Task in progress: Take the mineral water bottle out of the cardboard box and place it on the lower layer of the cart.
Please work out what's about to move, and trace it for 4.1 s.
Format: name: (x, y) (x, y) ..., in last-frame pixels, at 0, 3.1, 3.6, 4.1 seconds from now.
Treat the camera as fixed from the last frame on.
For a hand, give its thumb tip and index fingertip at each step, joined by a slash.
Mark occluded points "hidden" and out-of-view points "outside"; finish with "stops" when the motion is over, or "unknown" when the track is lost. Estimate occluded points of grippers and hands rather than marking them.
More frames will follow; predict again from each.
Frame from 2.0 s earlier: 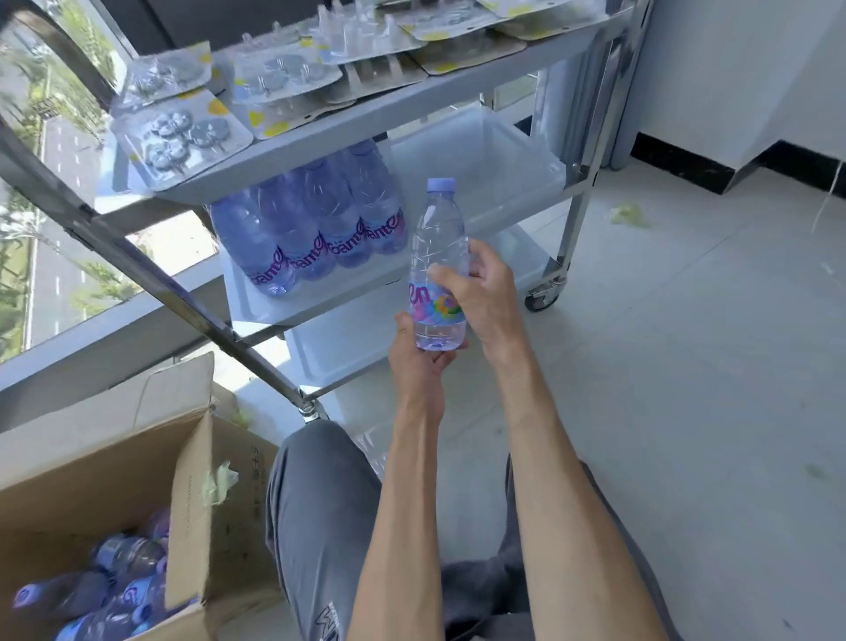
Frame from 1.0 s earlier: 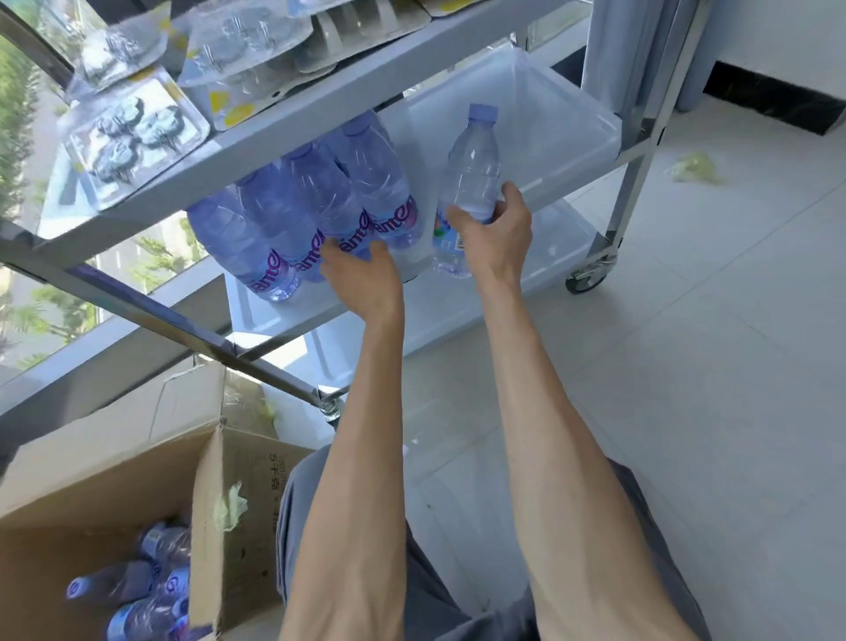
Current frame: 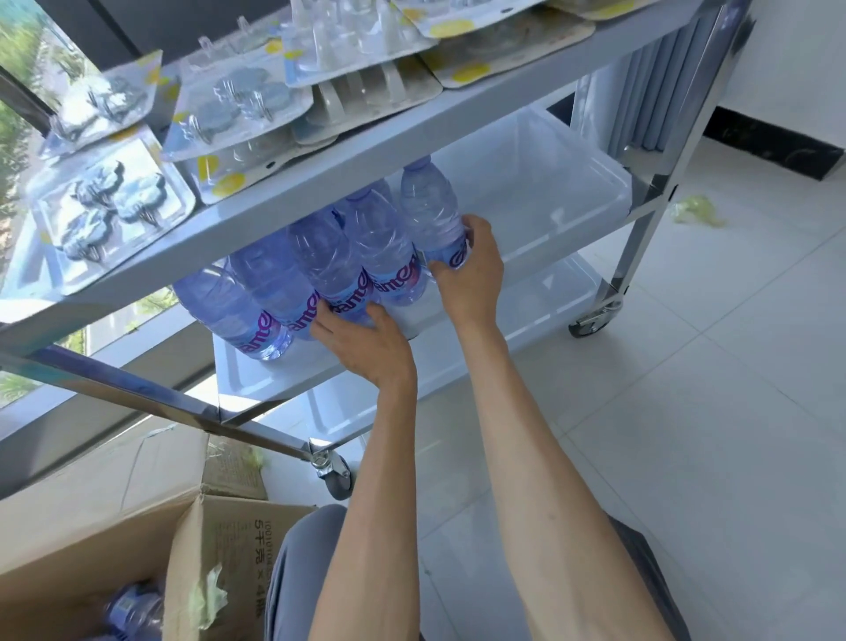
right hand: (432, 257)/(458, 229) (173, 542)/(196, 535) (125, 563)/(134, 541) (59, 585)/(53, 513)

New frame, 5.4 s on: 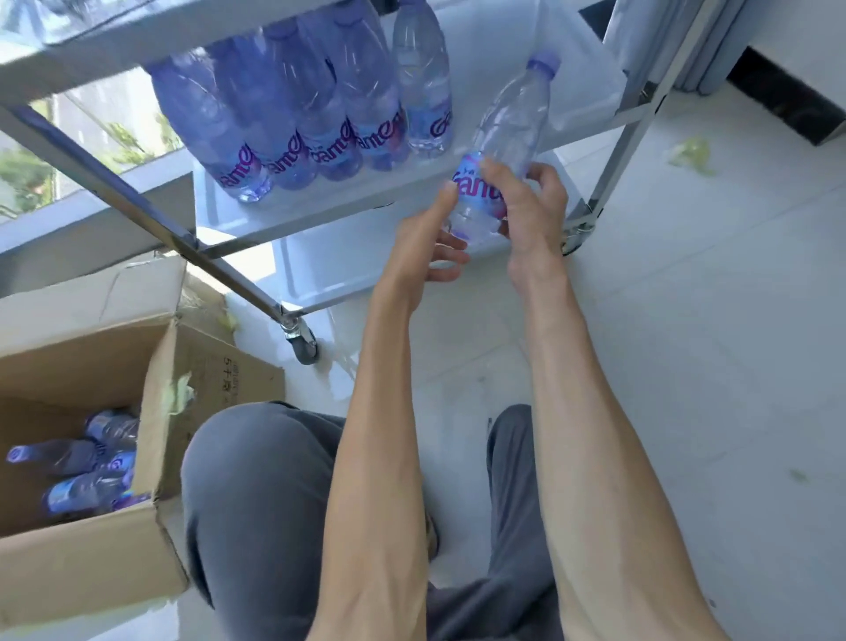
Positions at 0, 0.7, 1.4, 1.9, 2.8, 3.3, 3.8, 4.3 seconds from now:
clear water bottle with blue cap: (500, 148) (483, 126) (470, 39) (439, 64) (420, 55) (421, 65) (416, 58) (422, 64)
left hand: (452, 189)/(458, 217) (422, 177)/(423, 194) (393, 135)/(366, 148) (391, 132)/(362, 148) (385, 134)/(362, 149) (378, 141)/(308, 141) stops
right hand: (480, 165)/(504, 175) (466, 163)/(491, 153) (452, 96)/(488, 65) (423, 114)/(467, 88) (407, 94)/(448, 65) (416, 118)/(447, 77) (406, 94)/(435, 86) (421, 87)/(439, 82)

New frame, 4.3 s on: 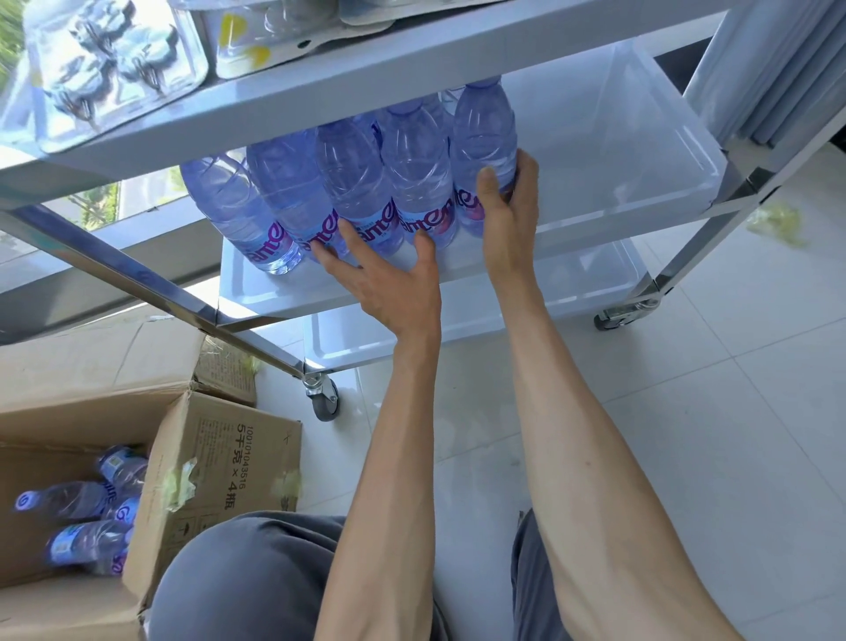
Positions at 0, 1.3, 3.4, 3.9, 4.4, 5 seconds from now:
left hand: (419, 230)/(346, 221) (368, 281)/(323, 256) unknown
right hand: (480, 176)/(501, 167) (499, 270)/(515, 243) unknown

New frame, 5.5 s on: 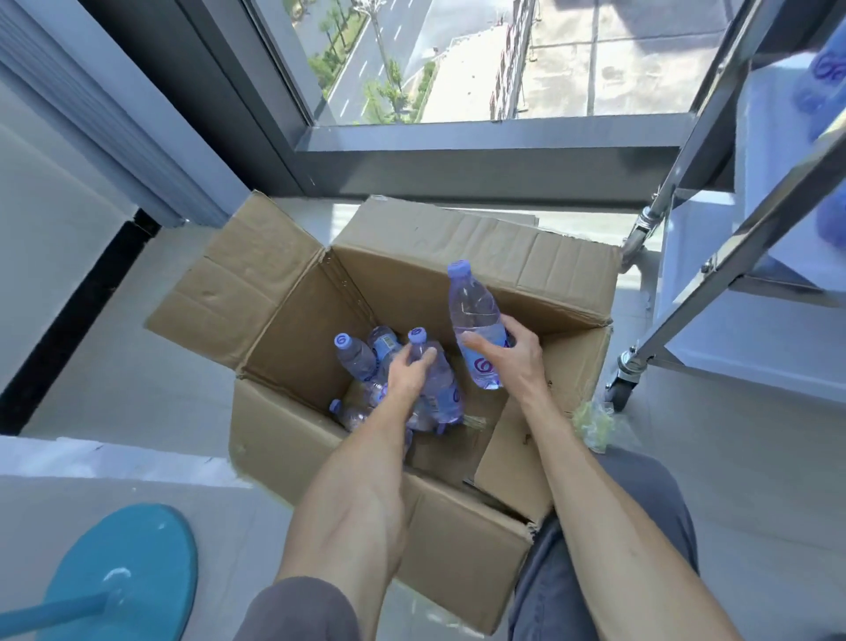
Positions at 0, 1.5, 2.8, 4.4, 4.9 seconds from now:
clear water bottle with blue cap: (477, 326) outside hidden hidden hidden
clear water bottle with blue cap: (435, 379) outside hidden outside outside
left hand: (433, 349)/(416, 348) outside unknown
right hand: (464, 338)/(475, 329) outside unknown

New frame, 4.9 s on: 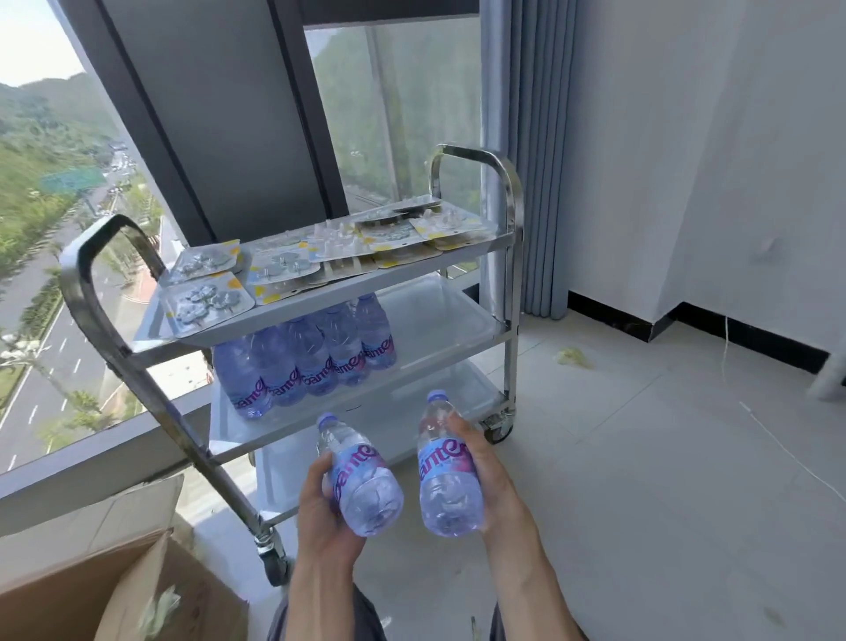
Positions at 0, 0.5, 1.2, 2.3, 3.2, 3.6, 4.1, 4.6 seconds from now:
clear water bottle with blue cap: (453, 465) (475, 461) (469, 459) (465, 417) (441, 296) (437, 298) (436, 301) (434, 305)
clear water bottle with blue cap: (371, 469) (394, 454) (403, 455) (417, 413) (409, 304) (412, 306) (410, 315) (403, 319)

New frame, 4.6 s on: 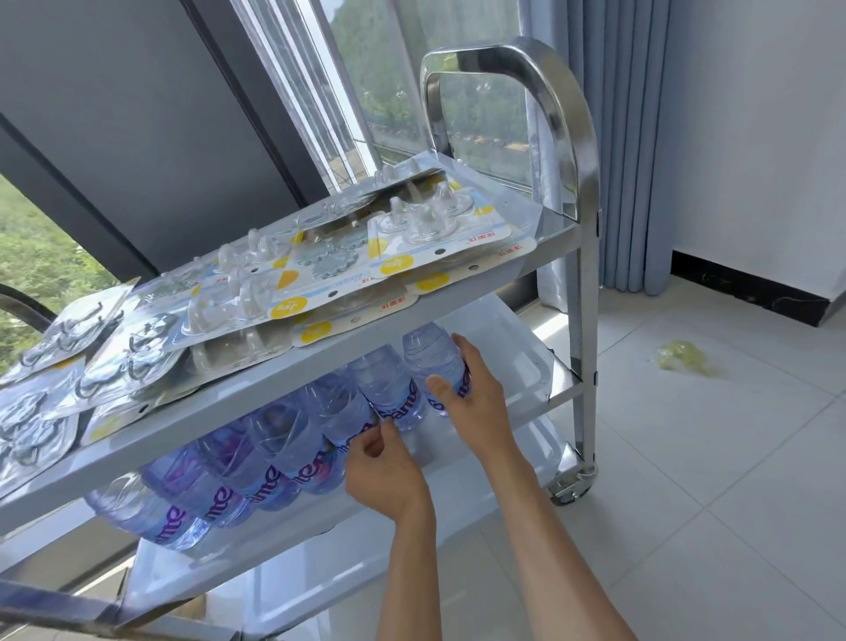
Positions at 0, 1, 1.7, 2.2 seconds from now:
clear water bottle with blue cap: (436, 363) (379, 387) (382, 373) (379, 372)
left hand: (379, 419)/(379, 428) (354, 480)/(346, 469) (347, 470)/(346, 465) (328, 479)/(329, 478)
right hand: (430, 376)/(452, 337) (377, 412)/(410, 378) (382, 412)/(415, 371) (394, 415)/(421, 369)

